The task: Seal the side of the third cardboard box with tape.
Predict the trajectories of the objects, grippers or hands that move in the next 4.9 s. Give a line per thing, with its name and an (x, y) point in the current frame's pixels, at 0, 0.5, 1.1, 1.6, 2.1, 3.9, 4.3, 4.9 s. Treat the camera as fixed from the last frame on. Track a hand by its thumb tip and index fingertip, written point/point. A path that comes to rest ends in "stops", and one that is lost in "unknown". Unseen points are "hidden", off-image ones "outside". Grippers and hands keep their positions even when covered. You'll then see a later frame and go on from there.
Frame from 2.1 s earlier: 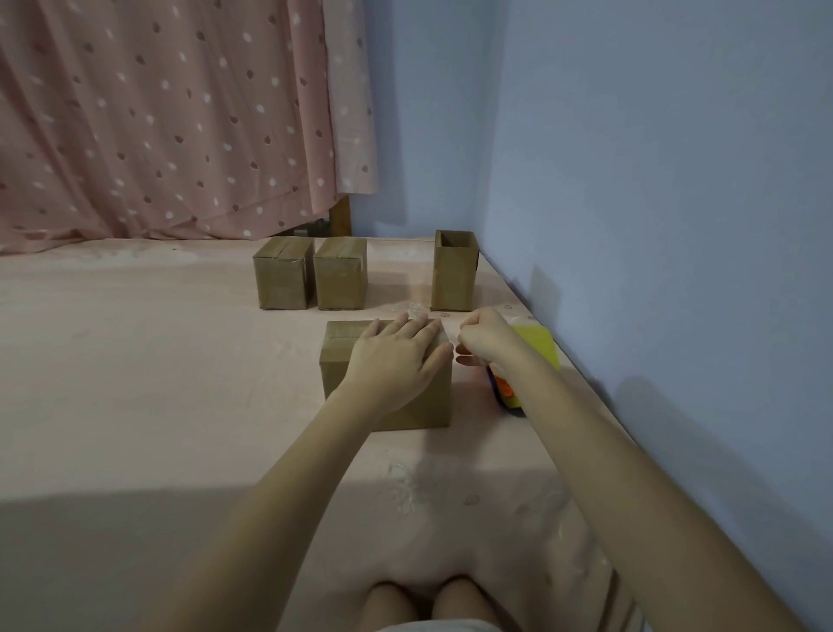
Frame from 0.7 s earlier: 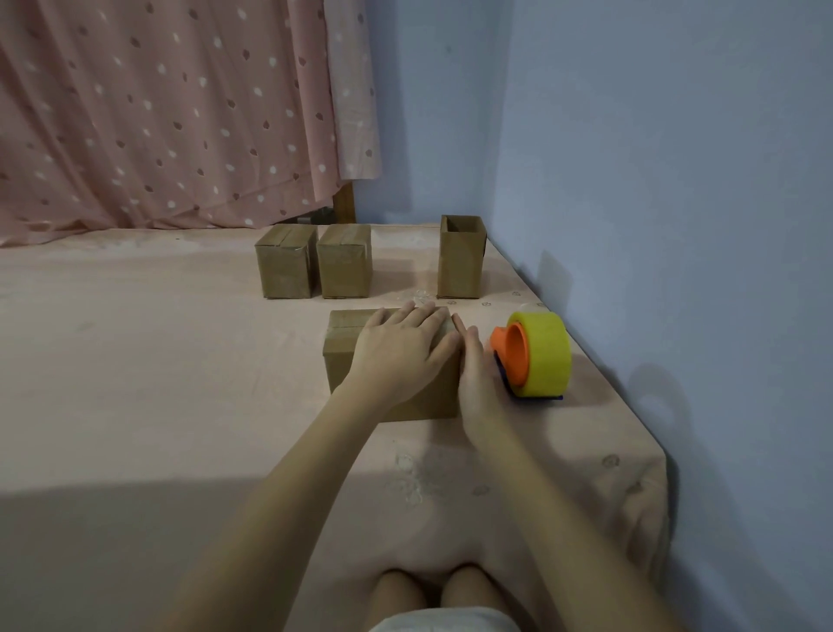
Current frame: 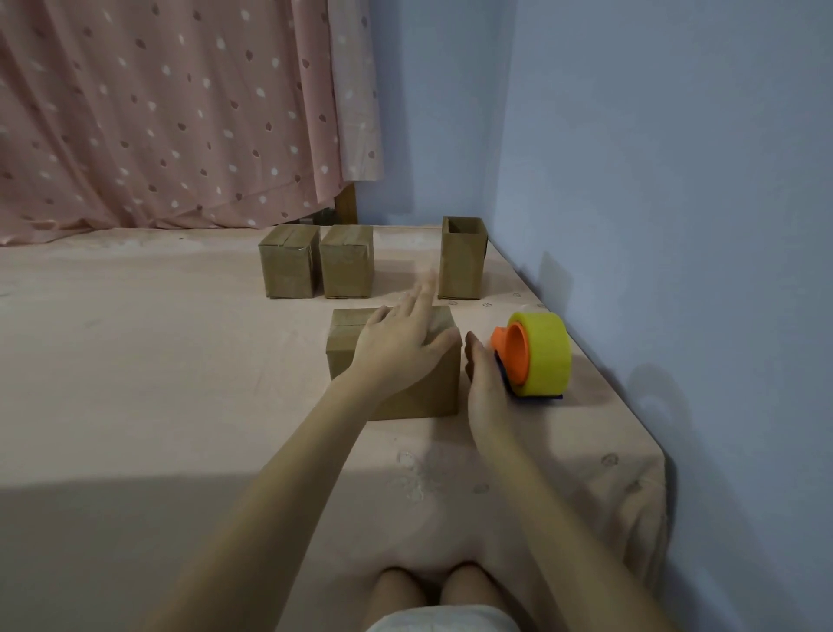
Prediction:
closed brown cardboard box: (393, 364) (393, 364) (413, 346) (423, 349) (427, 349) (419, 348) stops
blue and orange tape dispenser with yellow roll: (532, 356) (532, 356) (532, 356) (532, 356) (532, 357) hidden (550, 307) (516, 304)
left hand: (457, 318)/(432, 264) (334, 303)/(341, 306) (399, 352)/(378, 314) (420, 352)/(384, 304) (431, 354)/(434, 324) (479, 337)/(489, 350) (463, 344)/(469, 345) (441, 336)/(437, 351)
right hand: (468, 332)/(464, 326) (426, 386)/(435, 365) (412, 373)/(453, 309) (514, 345)/(523, 318) (525, 406)/(537, 370) unknown

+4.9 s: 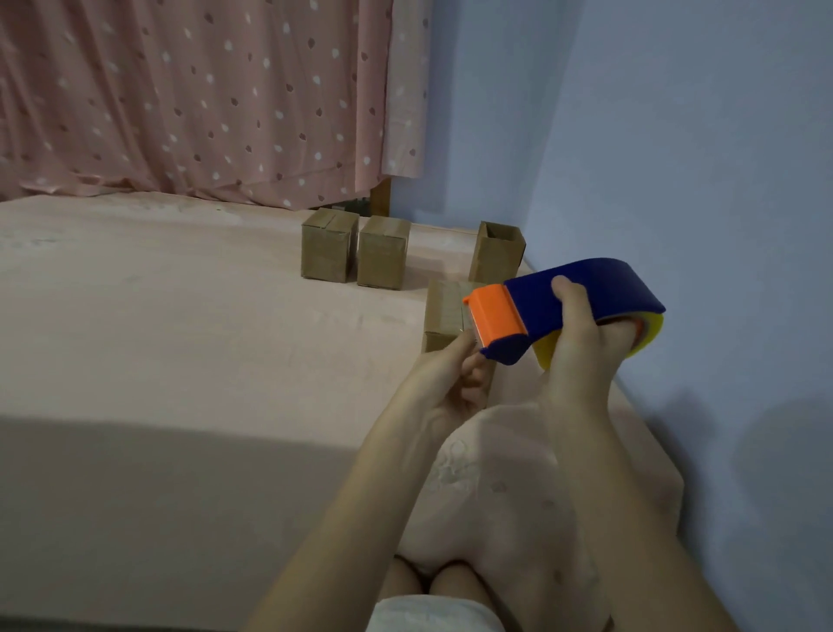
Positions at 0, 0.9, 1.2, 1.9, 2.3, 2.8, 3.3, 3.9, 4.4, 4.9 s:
blue and orange tape dispenser with yellow roll: (568, 310) (554, 302) (589, 293) (567, 270) (556, 267) (552, 268) stops
left hand: (486, 333)/(482, 346) (446, 306)/(446, 327) (407, 314)/(405, 338) (386, 307)/(386, 329) (388, 309)/(387, 332) (390, 312)/(387, 335) (403, 334)/(402, 356) (414, 338)/(412, 366) (421, 338)/(418, 312) (467, 344)/(460, 326)
right hand: (554, 278)/(605, 275) (554, 269)/(596, 278) (587, 258)/(630, 265) (502, 258)/(563, 233) (496, 258)/(553, 229) (491, 260)/(551, 228) (487, 261)/(542, 227) stops

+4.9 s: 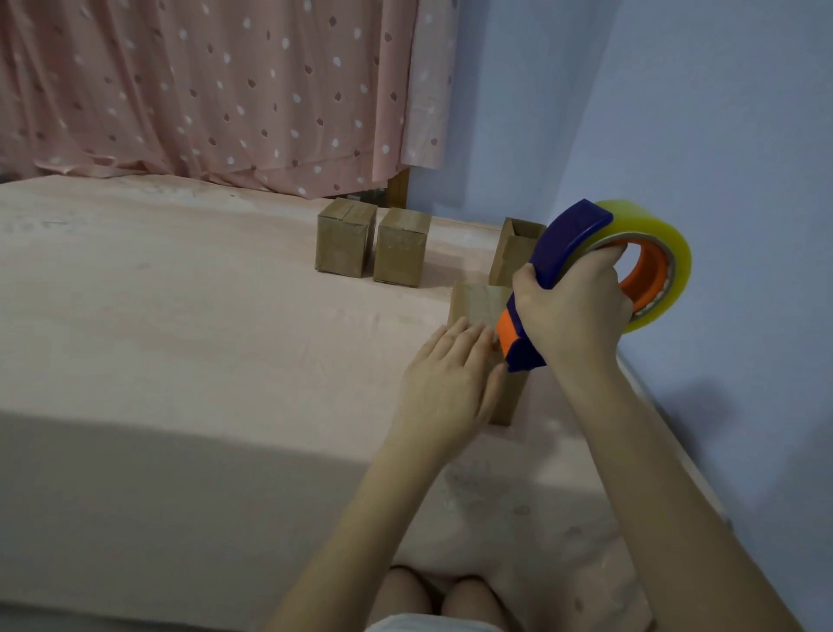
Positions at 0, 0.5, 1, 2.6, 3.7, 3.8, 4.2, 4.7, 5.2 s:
blue and orange tape dispenser with yellow roll: (595, 276) (644, 285) (653, 301) (690, 331) (684, 360) (684, 356) (677, 351) (681, 352) (631, 370)
left hand: (498, 358)/(488, 335) (505, 368)/(483, 345) (512, 377)/(487, 345) (545, 395)/(539, 315) (561, 365)/(530, 326) (542, 326)/(515, 342) (669, 296)/(675, 329) (663, 353)/(655, 346) (605, 405)/(608, 380)
right hand: (525, 262)/(586, 230) (605, 252)/(648, 238) (604, 275)/(661, 261) (660, 294)/(691, 298) (633, 325)/(677, 326) (648, 321)/(675, 323) (610, 352)/(650, 322) (620, 379)/(665, 350) (617, 420)/(621, 396)

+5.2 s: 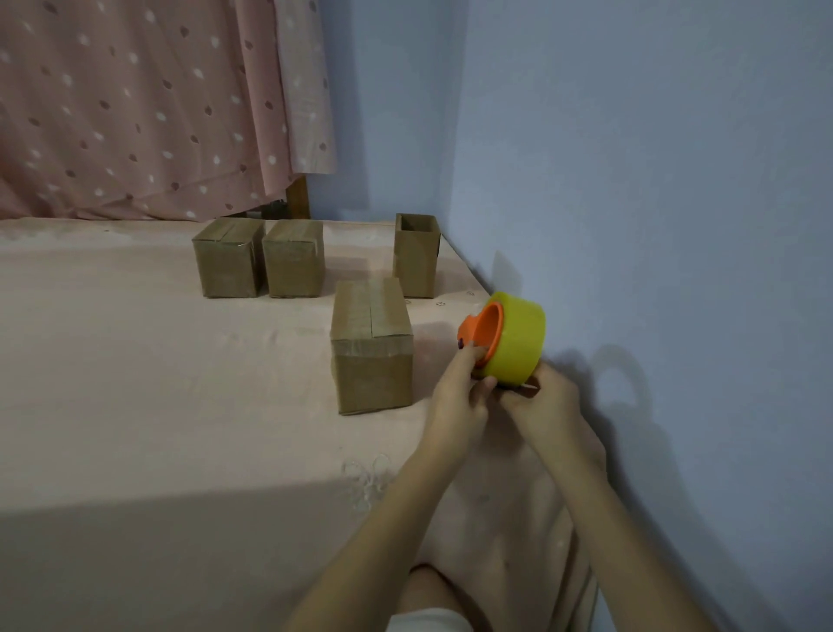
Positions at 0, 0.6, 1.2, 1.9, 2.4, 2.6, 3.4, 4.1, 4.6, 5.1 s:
closed brown cardboard box: (372, 345) (372, 345) (359, 340) (366, 342) (365, 345) (365, 344) (365, 343) (368, 343) (365, 365) (364, 365)
blue and orange tape dispenser with yellow roll: (505, 340) (484, 363) stops
left hand: (487, 377)/(487, 353) (473, 408)/(474, 384) (390, 345)/(391, 324) (394, 344)/(397, 321) (399, 347)/(398, 318) (399, 347)/(400, 316) (390, 315)/(399, 307) (318, 352)/(323, 327) (313, 378)/(318, 341) (317, 377)/(320, 345)
right hand: (500, 388)/(502, 366) (552, 367)/(533, 336) (399, 310)/(383, 305) (409, 336)/(409, 341) (403, 339)/(403, 341) (404, 344)/(399, 345) (392, 391)/(379, 344) (412, 343)/(402, 319) (406, 375)/(403, 343) (400, 370)/(405, 342)

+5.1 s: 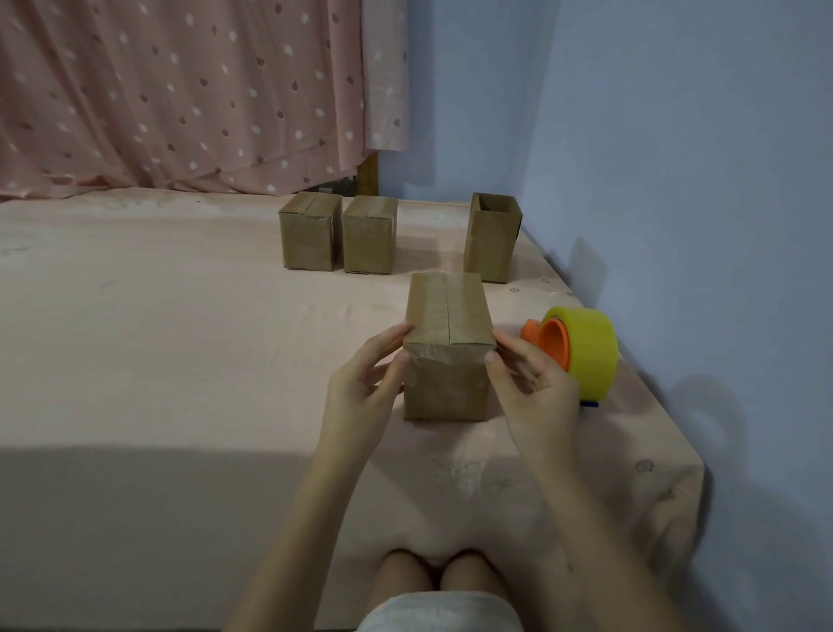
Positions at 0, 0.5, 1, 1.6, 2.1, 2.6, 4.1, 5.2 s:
left hand: (402, 354)/(407, 322) (401, 354)/(407, 321) (414, 355)/(412, 325) (437, 385)/(400, 322) (439, 339)/(439, 325) (430, 343)/(427, 326) (425, 389)/(431, 323) (487, 429)/(423, 377)
right hand: (487, 355)/(497, 326) (482, 362)/(495, 331) (473, 362)/(492, 338) (476, 377)/(492, 336) (453, 347)/(449, 324) (464, 352)/(459, 319) (469, 385)/(458, 329) (494, 252)/(462, 270)

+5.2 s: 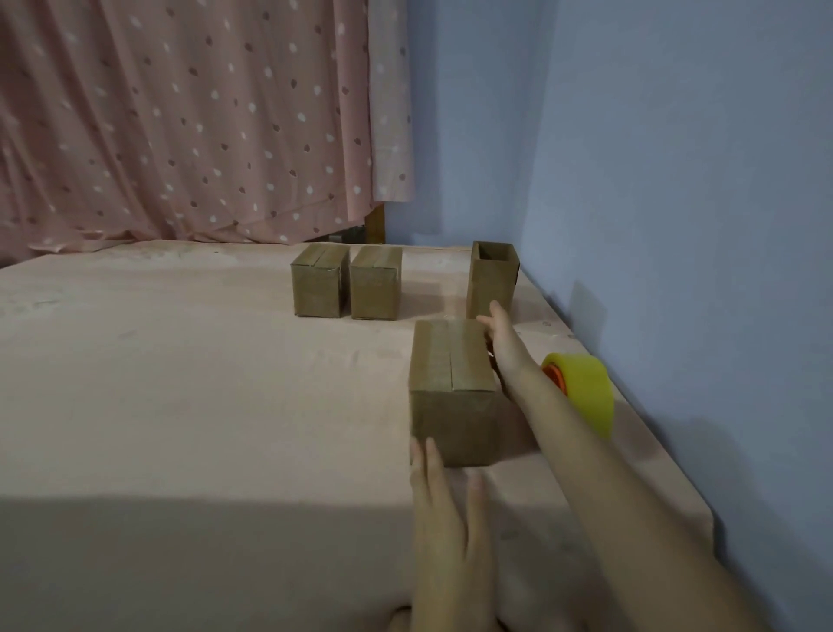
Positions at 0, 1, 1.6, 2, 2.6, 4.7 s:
closed brown cardboard box: (453, 391) (438, 386) (445, 370) (467, 392) (470, 390) (470, 381)
left hand: (482, 480)/(423, 427) (382, 360)/(370, 349) (459, 388)/(406, 340) (485, 413)/(425, 346) (483, 406)/(437, 341) (509, 385)/(519, 383)
right hand: (491, 302)/(461, 318) (497, 394)/(497, 363) (497, 359)/(495, 345) (487, 421)/(508, 384) (559, 450)/(574, 416) unknown

